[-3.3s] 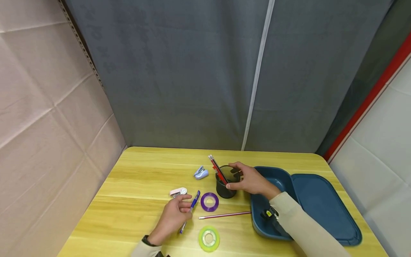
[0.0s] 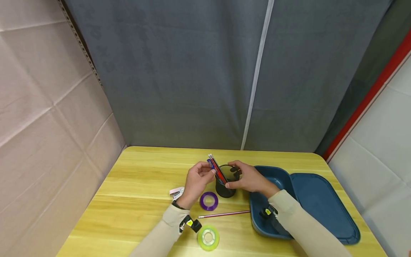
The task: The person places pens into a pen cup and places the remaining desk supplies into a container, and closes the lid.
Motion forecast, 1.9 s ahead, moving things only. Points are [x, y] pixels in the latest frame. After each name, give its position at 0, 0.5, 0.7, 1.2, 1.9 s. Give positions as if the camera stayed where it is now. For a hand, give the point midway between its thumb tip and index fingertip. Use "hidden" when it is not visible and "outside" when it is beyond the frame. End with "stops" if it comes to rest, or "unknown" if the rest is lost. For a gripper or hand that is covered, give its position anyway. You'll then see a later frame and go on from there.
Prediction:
left hand: [214, 170] [214, 171] [214, 172] [213, 177] [212, 193]

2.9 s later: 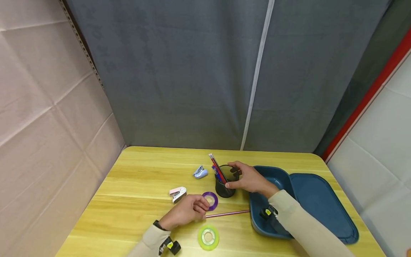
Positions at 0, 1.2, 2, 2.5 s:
red pencil with eraser: [224, 214] [224, 213] [220, 206] [217, 206]
left hand: [207, 215] [203, 216] [202, 205] [200, 196]

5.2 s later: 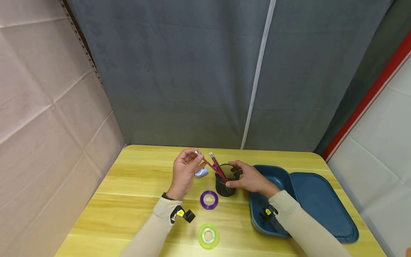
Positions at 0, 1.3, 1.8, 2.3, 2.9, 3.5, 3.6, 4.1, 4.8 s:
left hand: [200, 155] [202, 158] [199, 159] [196, 164] [192, 172] [184, 181] [183, 182] [179, 188] [179, 194]
right hand: [227, 175] [226, 173] [227, 173] [237, 173] [261, 177] [285, 186] [287, 188] [293, 194] [292, 196]

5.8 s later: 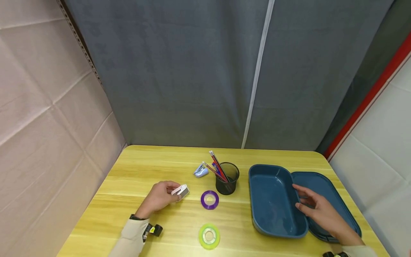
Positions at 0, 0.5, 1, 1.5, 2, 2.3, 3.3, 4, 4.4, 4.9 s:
pale pink mini stapler: [180, 191] [184, 191] [190, 192] [200, 190] [216, 186] [227, 187] [276, 205] [279, 214] [273, 222] [273, 222]
left hand: [180, 195] [182, 193] [188, 194] [199, 193] [215, 188] [227, 188] [279, 208] [287, 217] [286, 213] [284, 205]

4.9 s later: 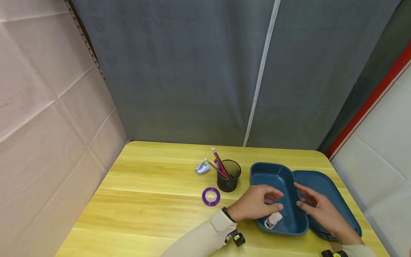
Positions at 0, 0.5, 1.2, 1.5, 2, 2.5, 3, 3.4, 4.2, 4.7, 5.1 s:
left hand: [285, 203] [275, 201] [248, 196] [233, 197] [214, 190] [212, 193] [211, 196] [212, 198] [211, 198] [205, 198] [206, 197]

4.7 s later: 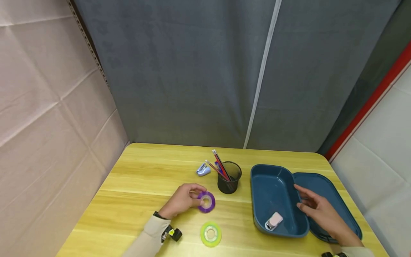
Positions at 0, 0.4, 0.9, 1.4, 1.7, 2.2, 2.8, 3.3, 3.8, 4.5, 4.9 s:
purple tape roll: [205, 201] [209, 201] [216, 199] [224, 194] [232, 193] [248, 189] [260, 192] [266, 191] [265, 192] [266, 191] [265, 197]
left hand: [205, 199] [207, 199] [213, 196] [222, 191] [229, 189] [245, 186] [259, 187] [267, 187] [269, 189] [267, 189] [266, 190]

